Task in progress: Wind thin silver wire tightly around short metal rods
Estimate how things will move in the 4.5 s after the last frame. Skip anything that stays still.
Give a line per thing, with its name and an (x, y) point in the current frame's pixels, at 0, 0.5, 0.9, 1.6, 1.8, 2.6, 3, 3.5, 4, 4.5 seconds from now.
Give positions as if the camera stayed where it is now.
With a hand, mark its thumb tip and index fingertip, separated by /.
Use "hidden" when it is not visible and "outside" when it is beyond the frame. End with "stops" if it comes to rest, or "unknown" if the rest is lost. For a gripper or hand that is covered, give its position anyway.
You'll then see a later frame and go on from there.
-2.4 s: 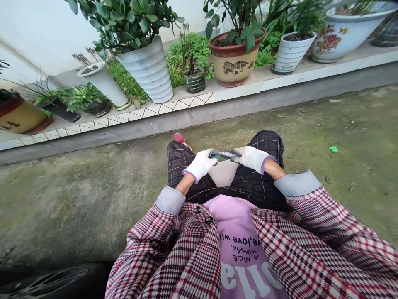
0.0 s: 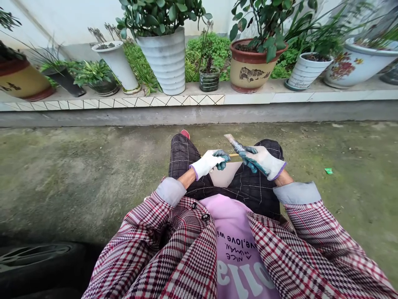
short rod with thick silver wire coil: (238, 149) (230, 171) (239, 159) (252, 142) (254, 141) (236, 150) (237, 150) (231, 175) (231, 165) (238, 149)
short rod with a few turns of wire: hidden hidden hidden (213, 168) (212, 167) (225, 173) (218, 180) (218, 180) (215, 179) (230, 176)
right hand: (239, 153)/(242, 157) (237, 177)/(235, 176) unknown

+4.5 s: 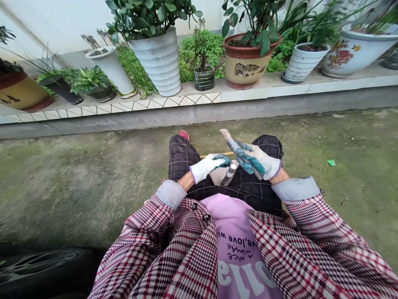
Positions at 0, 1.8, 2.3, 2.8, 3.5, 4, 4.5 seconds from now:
short rod with thick silver wire coil: (235, 147) hidden hidden (319, 128) (228, 146) (229, 150) (227, 151)
short rod with a few turns of wire: (229, 174) (184, 148) (185, 135) hidden hidden (225, 139) (225, 139)
left hand: (229, 162)/(228, 164) (189, 138)/(186, 142) (182, 120)/(185, 124) unknown

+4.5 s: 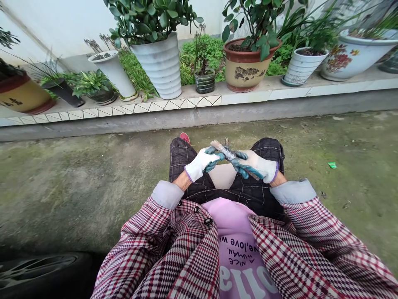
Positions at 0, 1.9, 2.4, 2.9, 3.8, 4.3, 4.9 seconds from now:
short rod with thick silver wire coil: (229, 154) (231, 149) (228, 173) (231, 164) (236, 151) (228, 175) (237, 149)
left hand: (225, 157)/(221, 156) (224, 155)/(222, 157) (223, 167)/(225, 167) (223, 167)/(224, 168) (228, 163)/(229, 163) (223, 168)/(223, 168) (225, 161)/(227, 161)
right hand: (231, 161)/(233, 163) (232, 156)/(233, 158) (235, 174)/(232, 173) unknown

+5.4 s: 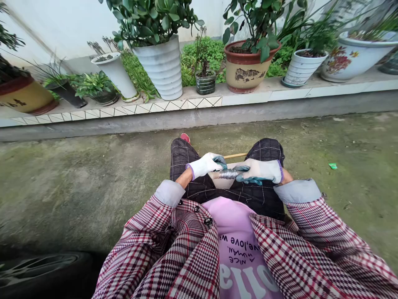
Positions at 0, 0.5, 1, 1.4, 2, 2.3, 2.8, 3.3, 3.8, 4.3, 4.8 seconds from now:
short rod with thick silver wire coil: (229, 174) (233, 158) (236, 149) (228, 174) (233, 159) (234, 151) (233, 155) (232, 159) (231, 160) (232, 162) (232, 145)
left hand: (223, 169)/(225, 168) (224, 163)/(225, 163) (227, 162)/(228, 161) (223, 167)/(225, 167) (224, 164)/(226, 164) (227, 162)/(228, 163) (222, 170)/(225, 171) (221, 161)/(224, 161) (222, 160)/(223, 159) (223, 164)/(223, 164) (224, 158)/(225, 158)
right hand: (236, 178)/(236, 178) (237, 163)/(239, 162) (237, 156)/(239, 158) (236, 179)/(236, 178) (237, 165)/(238, 163) (236, 158)/(238, 159) unknown

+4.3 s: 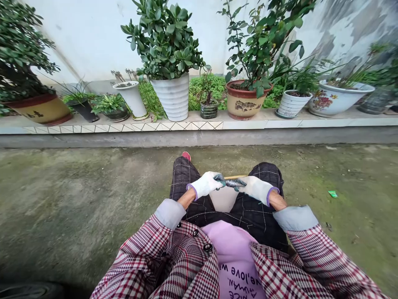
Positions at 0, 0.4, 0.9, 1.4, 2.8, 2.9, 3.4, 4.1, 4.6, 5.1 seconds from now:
short rod with thick silver wire coil: (233, 184) (233, 168) (230, 193) (233, 175) (234, 174) (234, 174) (235, 179) (234, 175) (234, 186) (234, 183)
right hand: (237, 189)/(236, 188) (235, 175)/(239, 177) (236, 199)/(239, 199) (237, 183)/(239, 182) unknown

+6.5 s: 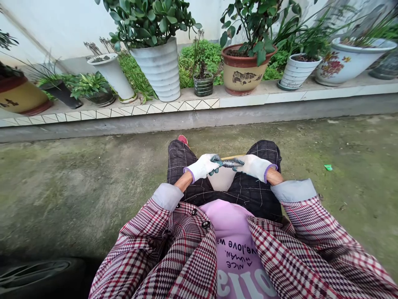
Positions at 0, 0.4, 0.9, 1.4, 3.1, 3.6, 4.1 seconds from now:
short rod with thick silver wire coil: (238, 149) (241, 145) (230, 171) (230, 157) (231, 153) (229, 163) (229, 164)

